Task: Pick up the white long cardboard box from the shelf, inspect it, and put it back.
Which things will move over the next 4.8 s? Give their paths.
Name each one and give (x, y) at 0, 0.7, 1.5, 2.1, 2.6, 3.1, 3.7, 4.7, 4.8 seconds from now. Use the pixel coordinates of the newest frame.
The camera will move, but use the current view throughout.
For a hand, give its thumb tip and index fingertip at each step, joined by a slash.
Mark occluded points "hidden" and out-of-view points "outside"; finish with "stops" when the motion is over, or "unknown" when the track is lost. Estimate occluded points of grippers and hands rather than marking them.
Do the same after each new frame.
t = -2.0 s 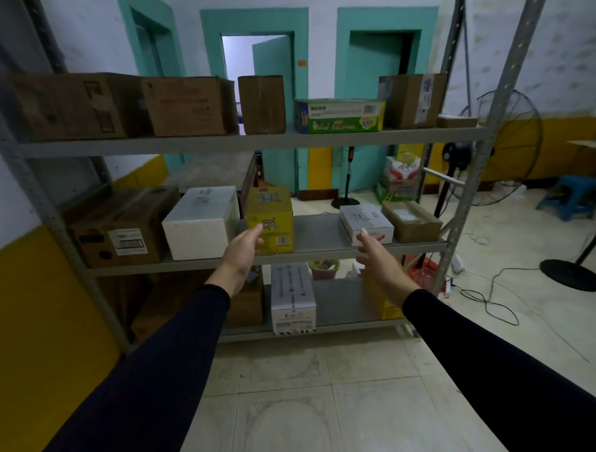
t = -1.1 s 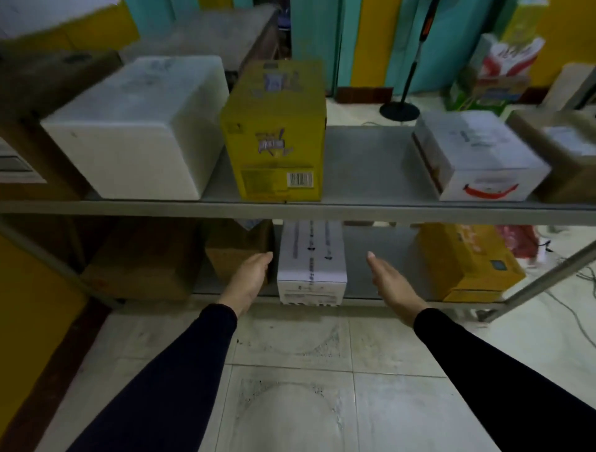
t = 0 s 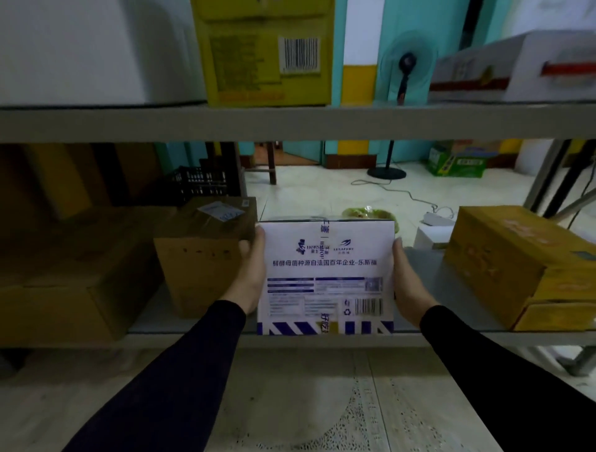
long white cardboard box with blue print: (326, 276) (343, 258) (339, 327) (340, 339) (334, 341) (350, 316) (363, 295) (350, 308) (350, 308)
left hand: (265, 223)/(256, 236) (248, 190)/(288, 207) (270, 301)/(281, 283) (283, 296)/(276, 276) (246, 249)/(289, 272) (250, 218)/(281, 252) (235, 206)/(284, 241) (266, 270)/(288, 279) (264, 270)/(284, 277)
right hand: (395, 240)/(366, 248) (443, 216)/(394, 228) (392, 289)/(381, 297) (395, 291)/(387, 285) (445, 256)/(396, 273) (446, 256)/(413, 276) (475, 229)/(420, 259) (427, 271)/(404, 298) (427, 270)/(403, 297)

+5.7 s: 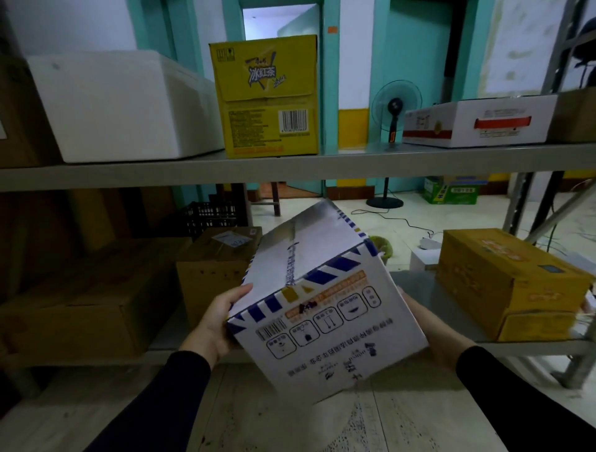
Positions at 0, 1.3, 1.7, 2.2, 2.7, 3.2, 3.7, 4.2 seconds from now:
left hand: (258, 287)/(268, 299) (257, 274)/(255, 289) (261, 268)/(274, 282) (255, 273)/(258, 286) (273, 283)/(270, 294) (288, 284)/(282, 289) (250, 285)/(263, 295) (275, 281)/(276, 288)
right hand: (394, 283)/(375, 308) (392, 286)/(375, 299) (395, 279)/(385, 306) (379, 292)/(373, 307) (379, 274)/(380, 283) (352, 289)/(345, 301) (386, 288)/(366, 296) (369, 272)/(355, 281)

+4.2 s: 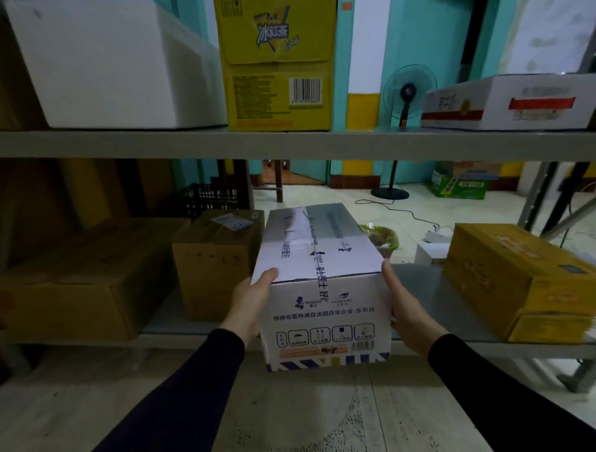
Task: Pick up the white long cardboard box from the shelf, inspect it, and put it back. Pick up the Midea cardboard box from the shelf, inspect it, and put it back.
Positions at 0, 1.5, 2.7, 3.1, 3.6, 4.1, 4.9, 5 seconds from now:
long white cardboard box with blue print: (322, 287) (320, 279) (326, 275) stops
brown Midea cardboard box: (220, 263) (220, 263) (213, 262) (196, 282) (156, 366) (147, 379) (154, 330) (155, 329)
left hand: (278, 268)/(278, 276) (278, 254)/(273, 263) (175, 230)/(192, 247) (140, 229)/(150, 240) (67, 302)/(116, 308) (11, 297)/(66, 316) (79, 298)/(106, 315) (77, 297)/(108, 314)
right hand: (382, 263)/(366, 273) (361, 272)/(374, 275) (238, 236)/(234, 242) (239, 235)/(233, 238) (221, 282)/(190, 307) (226, 298)/(207, 299) (191, 317)/(197, 307) (190, 318)/(196, 307)

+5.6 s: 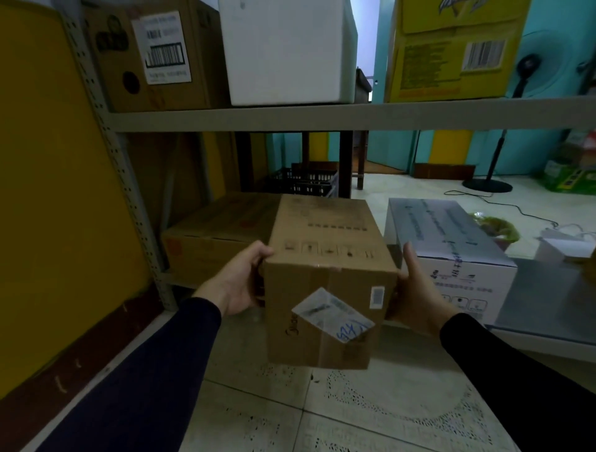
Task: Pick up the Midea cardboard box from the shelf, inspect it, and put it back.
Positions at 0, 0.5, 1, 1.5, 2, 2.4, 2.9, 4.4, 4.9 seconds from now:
brown Midea cardboard box: (326, 280) (327, 276) (320, 278) (324, 283) (317, 272) (318, 264) (320, 264) (308, 268) (307, 258)
left hand: (276, 251)/(287, 257) (277, 267)/(286, 264) (261, 213)/(278, 249) (275, 268)/(278, 267) (282, 248)/(276, 255) (247, 249)/(256, 257) (241, 241)/(254, 256) (240, 240)/(226, 260) (240, 250)/(241, 259)
right hand: (398, 243)/(361, 269) (364, 266)/(356, 272) (362, 310)/(360, 265) (377, 256)/(363, 281) (380, 247)/(365, 263) (375, 255)/(372, 283) (373, 259)/(378, 245) (369, 246)/(359, 256) (385, 243)/(374, 248)

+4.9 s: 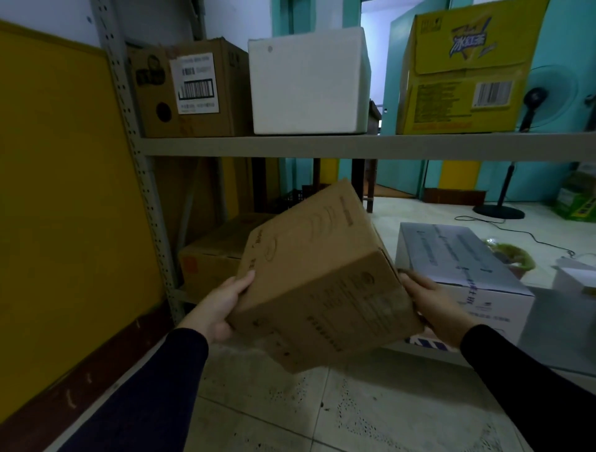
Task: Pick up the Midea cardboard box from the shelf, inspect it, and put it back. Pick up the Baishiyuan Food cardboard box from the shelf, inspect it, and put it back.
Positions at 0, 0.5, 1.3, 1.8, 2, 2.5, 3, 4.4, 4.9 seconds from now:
brown Midea cardboard box: (323, 280) (328, 303) (325, 275) (330, 266) (338, 263) (348, 261) stops
wide brown cardboard box with red logos: (219, 256) (219, 256) (219, 256) (219, 256) (219, 256) (219, 256) (219, 256) (232, 256) (210, 244)
left hand: (260, 270)/(259, 278) (276, 277)/(268, 275) (281, 250)/(279, 258) (294, 235)/(295, 233) (308, 230)/(310, 229) (320, 230)/(315, 230) (312, 216)/(308, 223) (194, 244)/(195, 251) (164, 208)/(170, 219)
right hand: (401, 267)/(389, 272) (379, 280)/(372, 288) (367, 250)/(356, 257) (366, 246)/(358, 255) (374, 239)/(365, 245) (379, 238)/(367, 243) (378, 235)/(378, 245) (263, 258)/(269, 265) (257, 219)/(257, 235)

